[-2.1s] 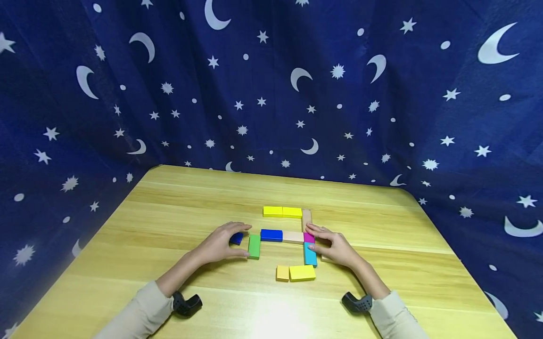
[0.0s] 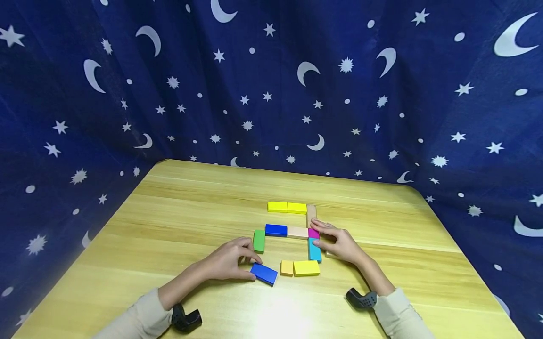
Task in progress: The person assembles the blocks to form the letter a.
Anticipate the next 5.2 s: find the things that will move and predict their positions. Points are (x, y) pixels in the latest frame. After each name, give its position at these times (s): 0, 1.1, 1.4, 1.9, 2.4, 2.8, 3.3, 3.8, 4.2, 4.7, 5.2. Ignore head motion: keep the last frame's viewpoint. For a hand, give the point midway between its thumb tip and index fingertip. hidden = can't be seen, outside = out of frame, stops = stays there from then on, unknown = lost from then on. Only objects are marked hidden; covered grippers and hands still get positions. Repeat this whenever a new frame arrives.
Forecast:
blue rectangular block: (264, 274) (269, 263) stops
pale natural wood block: hidden hidden hidden hidden hidden hidden hidden (336, 253) (337, 252) (336, 265) (334, 266)
left hand: (265, 277) (269, 264) (270, 262) (264, 244) (265, 247) unknown

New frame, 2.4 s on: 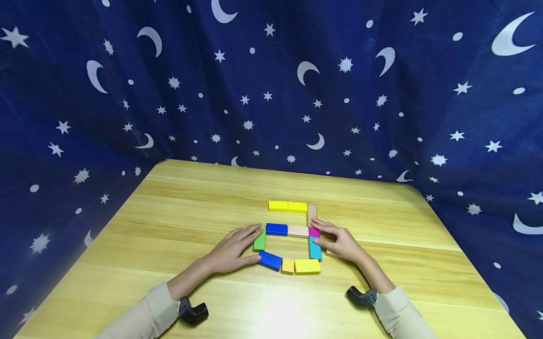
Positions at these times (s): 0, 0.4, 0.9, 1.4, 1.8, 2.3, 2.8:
pale natural wood block: hidden hidden hidden (336, 251) (337, 250) (336, 263) (334, 264)

